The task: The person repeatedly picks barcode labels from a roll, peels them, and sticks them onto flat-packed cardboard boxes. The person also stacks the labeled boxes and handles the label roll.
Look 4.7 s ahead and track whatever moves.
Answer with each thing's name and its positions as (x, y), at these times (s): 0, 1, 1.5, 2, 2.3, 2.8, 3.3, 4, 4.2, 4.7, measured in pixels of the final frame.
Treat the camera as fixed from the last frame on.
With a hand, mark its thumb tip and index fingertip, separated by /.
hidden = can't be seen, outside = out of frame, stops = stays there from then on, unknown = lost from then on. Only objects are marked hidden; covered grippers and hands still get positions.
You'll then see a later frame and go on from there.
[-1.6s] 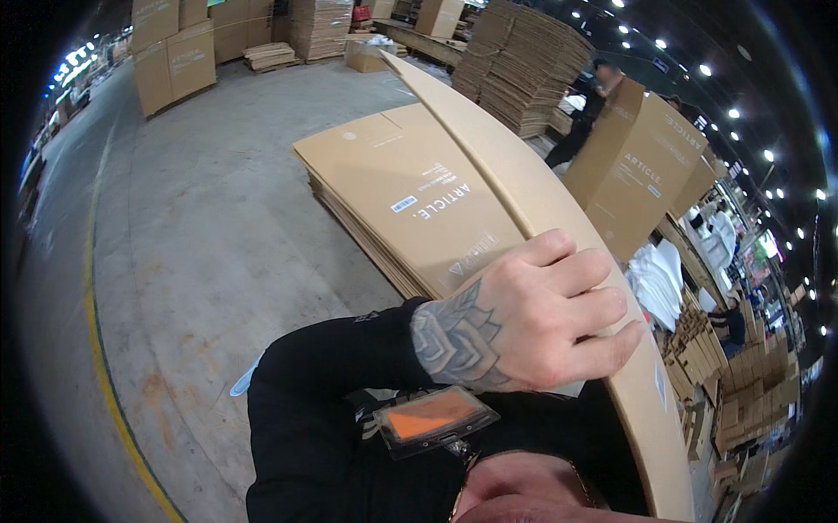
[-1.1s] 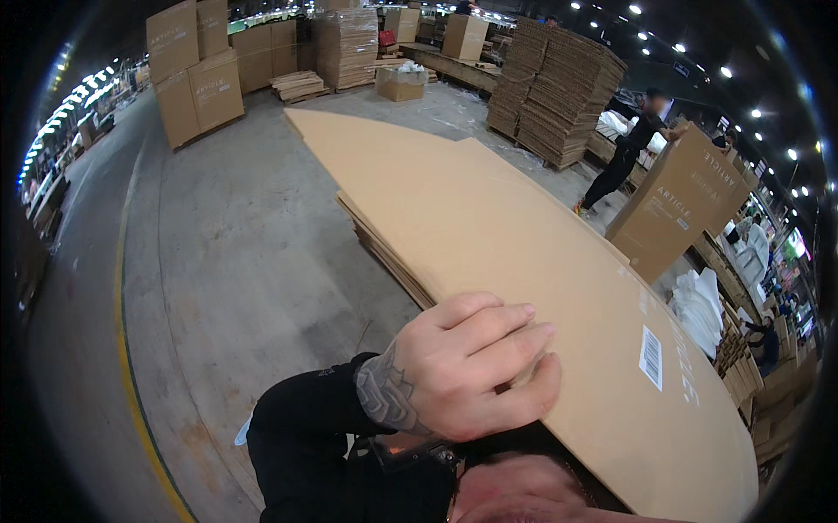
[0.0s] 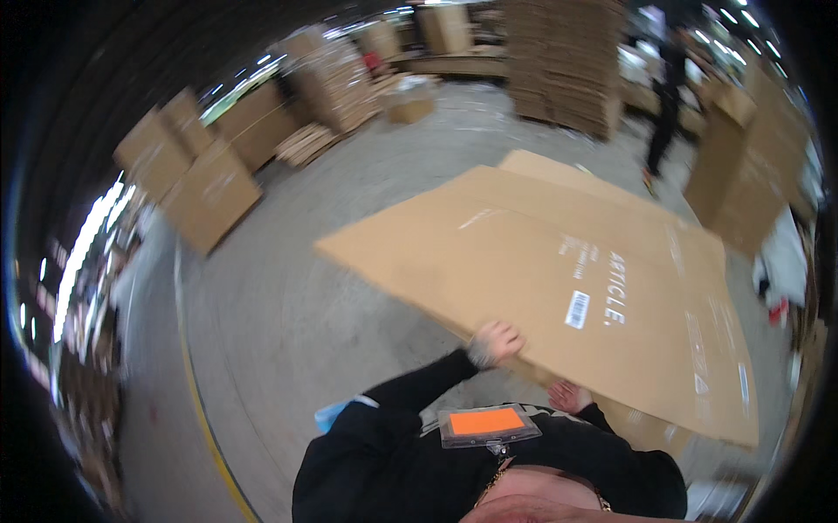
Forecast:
flat-packed cardboard box: (570, 281) (592, 286) (588, 291) (596, 289) (605, 292) (626, 300) (660, 312) (729, 322) stops
left hand: (511, 344)/(523, 335) (412, 316)/(423, 322) (428, 309)/(433, 307) (429, 299)/(436, 302) (440, 303)/(447, 307) (542, 391)/(539, 395) (605, 469)/(607, 461) (679, 508)/(679, 502) unknown
right hand: (574, 367)/(563, 372) (581, 420)/(570, 414) (581, 412)/(570, 406) (567, 403)/(557, 397) (574, 404)/(564, 398) (533, 508)/(519, 512) outside outside outside unknown

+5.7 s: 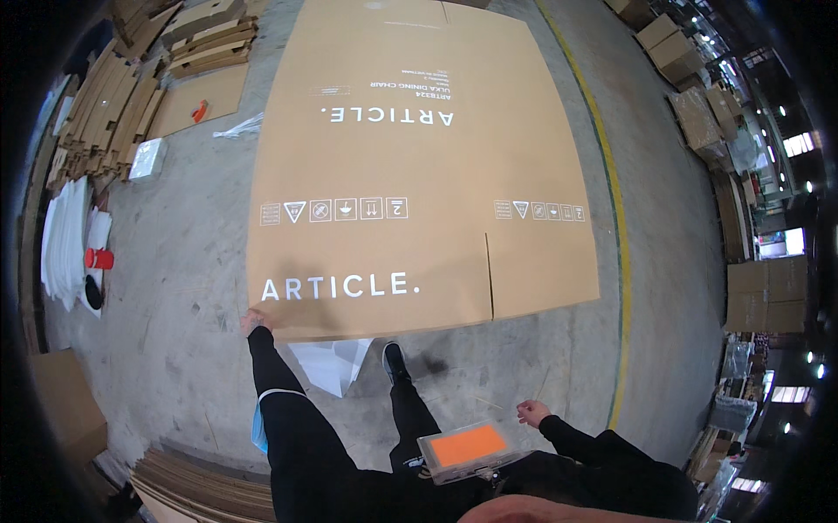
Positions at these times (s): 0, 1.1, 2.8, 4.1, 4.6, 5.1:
flat-packed cardboard box: (419, 137) (412, 158) (368, 141) (332, 173) (322, 166) (314, 168)
left hand: (266, 303)/(254, 302) (266, 357)/(261, 363) (281, 347)/(279, 348) (220, 264)/(243, 270) (244, 265)/(242, 267) (265, 254)/(273, 249)
right hand: (516, 407)/(515, 408) (510, 315)/(488, 328) (476, 248)/(466, 252) (478, 312)/(469, 312) (521, 306)/(523, 326) (470, 245)/(487, 247)

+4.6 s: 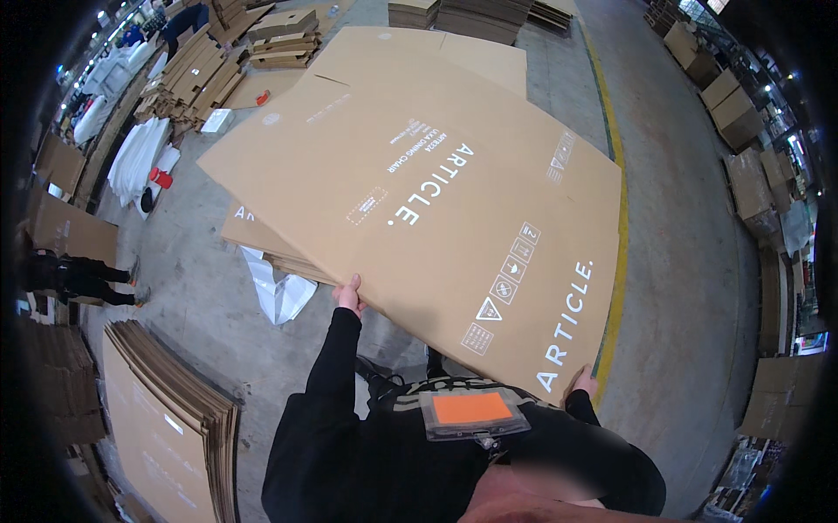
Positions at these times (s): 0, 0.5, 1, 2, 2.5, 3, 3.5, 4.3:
flat-packed cardboard box: (439, 190) (425, 184) (297, 226) stops
white barcode label strip: (278, 288) (278, 288) (278, 288) (278, 288) (275, 293) (272, 293) (264, 290) (259, 289)
left hand: (352, 274)/(346, 272) (379, 272)/(384, 265) (327, 480)/(323, 478) (261, 385)/(258, 384) (240, 386)/(238, 376) (246, 277)/(243, 269) (248, 258)/(248, 258) (245, 278)/(247, 273)
right hand: (583, 361)/(577, 375) (554, 295)/(566, 298) (404, 370)/(407, 363) (296, 327)/(309, 320) (276, 309)/(285, 308) (286, 313)/(292, 305) (287, 273)/(282, 270) (282, 267)/(278, 265)

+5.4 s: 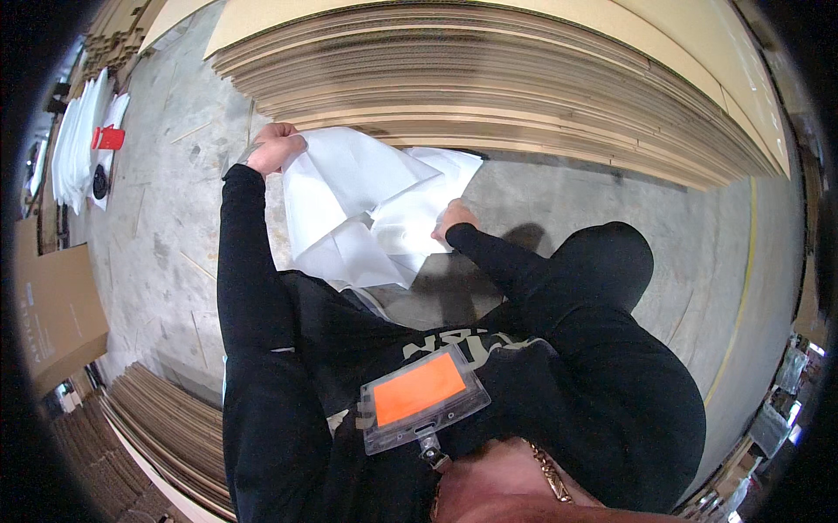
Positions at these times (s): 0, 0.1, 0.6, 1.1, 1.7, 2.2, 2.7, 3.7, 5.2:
white barcode label strip: (367, 209) (374, 204) (350, 202) (517, 113) (417, 16) (377, 34) (365, 6) (335, 45) (374, 36)
left hand: (305, 142)/(301, 143) (306, 134)/(305, 134) (281, 135)/(284, 125) (369, 209)/(369, 199) (158, 7)/outside (157, 8)/outside outside outside outside
right hand: (433, 236)/(457, 212) (437, 232)/(463, 206) (447, 196)/(455, 187) (612, 53)/(616, 34) outside outside outside (398, 21)/outside outside

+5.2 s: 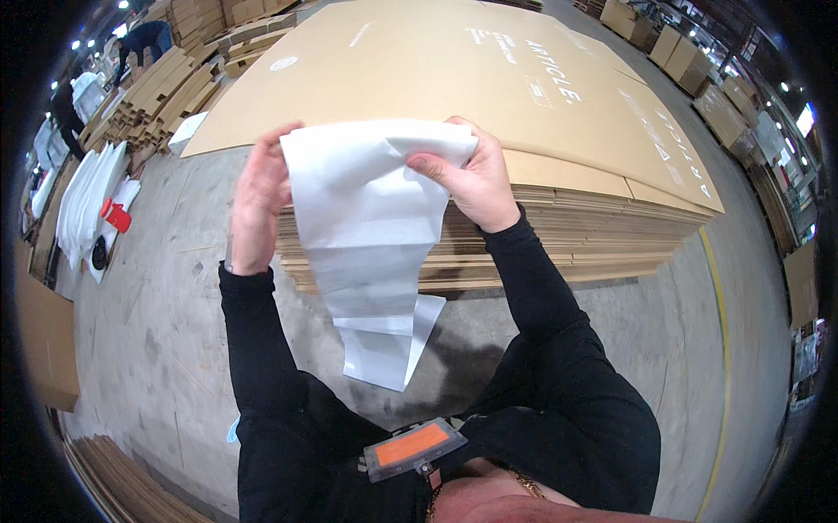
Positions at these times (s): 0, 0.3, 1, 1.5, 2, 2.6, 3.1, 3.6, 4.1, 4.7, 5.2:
white barcode label strip: (371, 216) (351, 210) (352, 223) (341, 214) (361, 223) (359, 221) (365, 208) (356, 210) (374, 206) (367, 209) (383, 212)
left hand: (266, 151)/(294, 131) (300, 163)/(297, 145) (275, 144)/(284, 149) (281, 154)/(286, 147) (280, 148)/(273, 132) (289, 158)/(293, 143) (290, 162)/(295, 140) (286, 158)/(298, 153) (302, 159)/(301, 142) (272, 147)/(306, 144) (335, 173)/(311, 135)
right hand: (409, 161)/(422, 145) (413, 156)/(423, 102) (396, 160)/(403, 141) (416, 148)/(408, 110) (416, 156)/(409, 141) (418, 172)/(390, 142) (415, 144)/(405, 143) (411, 173)/(380, 145) (425, 144)/(410, 137) (422, 157)/(395, 131) (446, 134)/(446, 128)

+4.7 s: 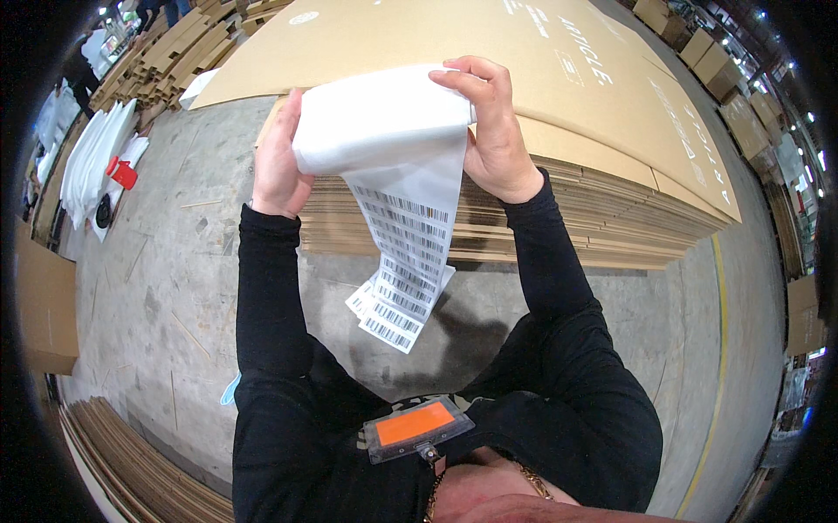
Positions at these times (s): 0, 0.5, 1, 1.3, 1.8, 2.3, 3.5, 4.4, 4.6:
white barcode label strip: (393, 163) (411, 168) (406, 166) (371, 146) (375, 154) (382, 154) (386, 161) (383, 173) (310, 208)
left hand: (294, 92)/(331, 93) (362, 121)/(338, 82) (349, 108)/(331, 87) (302, 98)/(303, 90) (302, 95)/(313, 94) (316, 92)/(306, 90) (329, 105)/(331, 99) (325, 127)/(332, 122) (258, 189)/(267, 179)
right hand: (457, 115)/(434, 82) (487, 93)/(489, 87) (472, 90)/(465, 87) (476, 92)/(498, 30) (454, 124)/(430, 87) (461, 99)/(458, 92) (431, 106)/(440, 84) (424, 110)/(429, 97) (412, 114)/(431, 82)

